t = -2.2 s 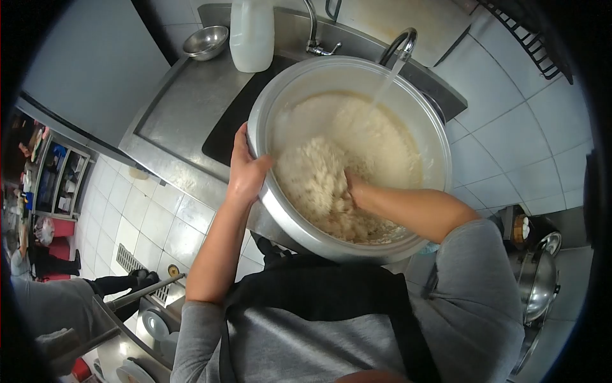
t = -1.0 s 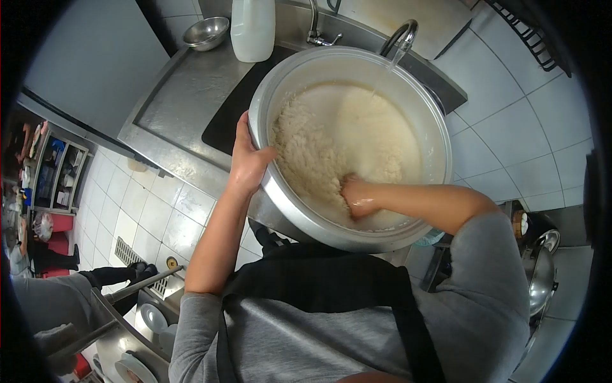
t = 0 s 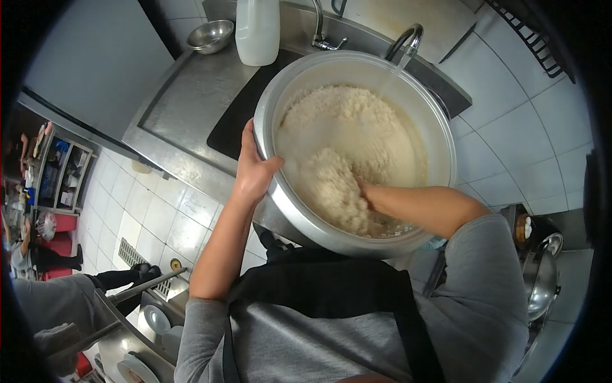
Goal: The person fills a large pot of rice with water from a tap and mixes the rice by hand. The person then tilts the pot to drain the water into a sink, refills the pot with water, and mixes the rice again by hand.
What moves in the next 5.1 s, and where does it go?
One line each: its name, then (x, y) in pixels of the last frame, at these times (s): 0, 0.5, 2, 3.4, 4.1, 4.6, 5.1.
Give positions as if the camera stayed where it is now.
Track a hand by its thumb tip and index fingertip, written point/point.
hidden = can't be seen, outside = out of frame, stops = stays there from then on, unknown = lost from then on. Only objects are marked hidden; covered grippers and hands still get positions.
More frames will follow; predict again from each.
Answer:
right hand: (342, 173)/(339, 181) (356, 93)/(367, 96) (379, 168)/(380, 179) (382, 191)/(371, 174) (355, 122)/(362, 121) (352, 175)/(350, 189) (357, 97)/(365, 99)

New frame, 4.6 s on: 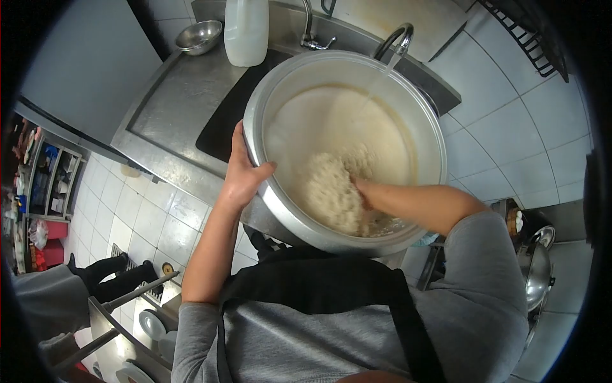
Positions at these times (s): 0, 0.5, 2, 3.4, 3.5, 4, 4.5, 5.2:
right hand: (342, 174)/(340, 188) (346, 96)/(354, 98) (371, 149)/(372, 158) (378, 202)/(362, 184) (370, 217)/(360, 202) (324, 132)/(326, 127) (354, 176)/(353, 190) (318, 103)/(331, 101)

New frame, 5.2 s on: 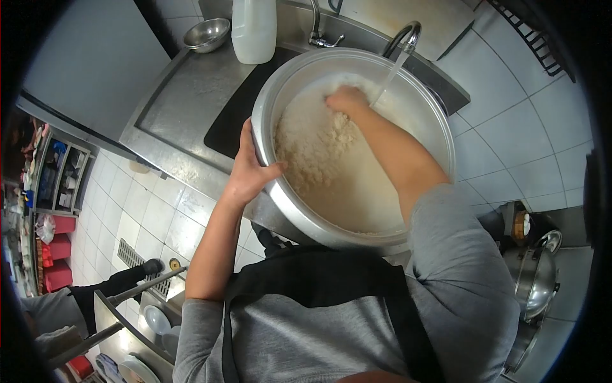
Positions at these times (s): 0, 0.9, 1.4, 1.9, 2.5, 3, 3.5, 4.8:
large metal pot of rice: (354, 150) (357, 153) (360, 152) (360, 149) (360, 149) (320, 132) (218, 150) (207, 151)
left hand: (285, 165)/(255, 117) (285, 168)/(251, 123) (279, 157)/(254, 124) (272, 154)/(252, 124) (269, 150)/(253, 135) (209, 121)/(198, 106) (86, 136)/(81, 124) (82, 119)/(78, 109)
right hand: (327, 100)/(341, 99) (339, 180)/(334, 167) (360, 79)/(357, 77) (346, 81)/(355, 79) (431, 103)/(440, 90) (408, 114)/(407, 120) (331, 105)/(321, 116) (319, 127)/(312, 129)

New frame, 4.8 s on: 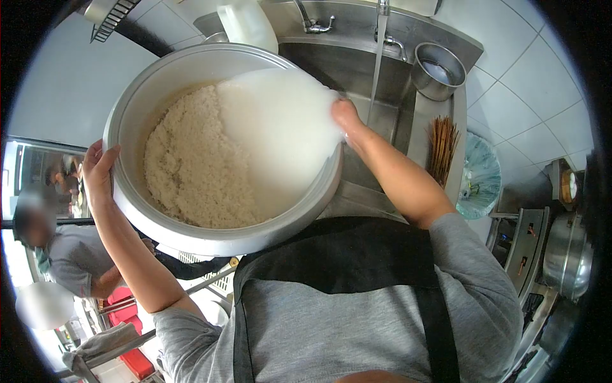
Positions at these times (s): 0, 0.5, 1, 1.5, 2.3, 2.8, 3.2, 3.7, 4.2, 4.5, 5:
left hand: (113, 146)/(108, 139) (113, 144)/(109, 137) (114, 143)/(109, 135) (115, 142)/(110, 133) (117, 142)/(109, 130) (119, 139)/(110, 128) (118, 139)/(110, 126) (119, 137)/(110, 124) (118, 134)/(110, 123) (120, 131)/(111, 120) (120, 129)/(111, 120)
right hand: (330, 107)/(324, 110) (331, 107)/(323, 110) (332, 107)/(324, 110) (335, 98)/(329, 114) (341, 109)/(332, 120) (343, 115)/(334, 121) stops

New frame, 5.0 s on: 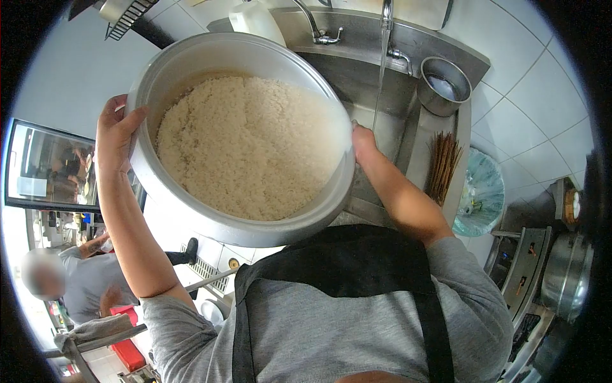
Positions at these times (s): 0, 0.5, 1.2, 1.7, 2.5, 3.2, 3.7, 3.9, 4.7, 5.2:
large metal pot of rice: (240, 140) (240, 139) (242, 138) (242, 141) (366, 141) (353, 148) (360, 151) (363, 148) stops
left hand: (142, 106)/(134, 98) (144, 104)/(134, 95) (145, 101)/(136, 91) (140, 114)/(131, 103) (281, 124)/(264, 109) (285, 141)/(263, 129) (286, 133)/(261, 110) (287, 136)/(263, 110) (293, 139)/(260, 113) (289, 140)/(259, 115)
right hand: (352, 121)/(343, 127) (353, 120)/(342, 129) (354, 122)/(343, 130) (355, 121)/(343, 125) (489, 134)/(472, 137) (372, 41)/(373, 48) (379, 111)/(372, 99) (364, 127)/(354, 115) (365, 140)/(355, 128) (366, 139)/(354, 129)

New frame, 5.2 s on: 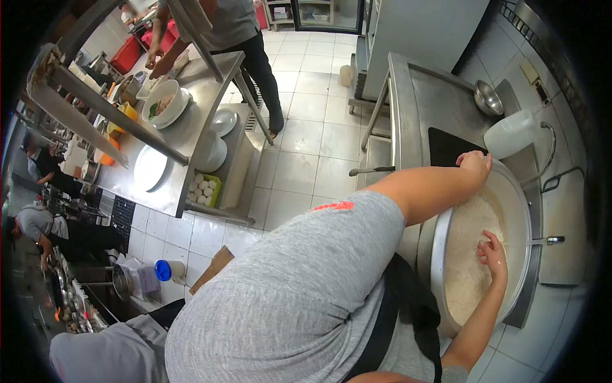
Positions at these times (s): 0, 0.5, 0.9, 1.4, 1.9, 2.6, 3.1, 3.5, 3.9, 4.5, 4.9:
large metal pot of rice: (478, 245) (479, 247) (478, 248) (479, 248) (479, 248) (478, 247) (478, 248) (480, 250) (477, 259) (471, 244) (473, 255)
right hand: (481, 244)/(483, 232) (483, 245)/(486, 233) (484, 245)/(486, 234) (485, 245)/(487, 234) (485, 245)/(488, 234) (485, 245)/(487, 234) (485, 245)/(487, 235) (492, 248)/(493, 240) (533, 255)/(535, 246) (502, 248)/(500, 250) (502, 253)/(504, 244)

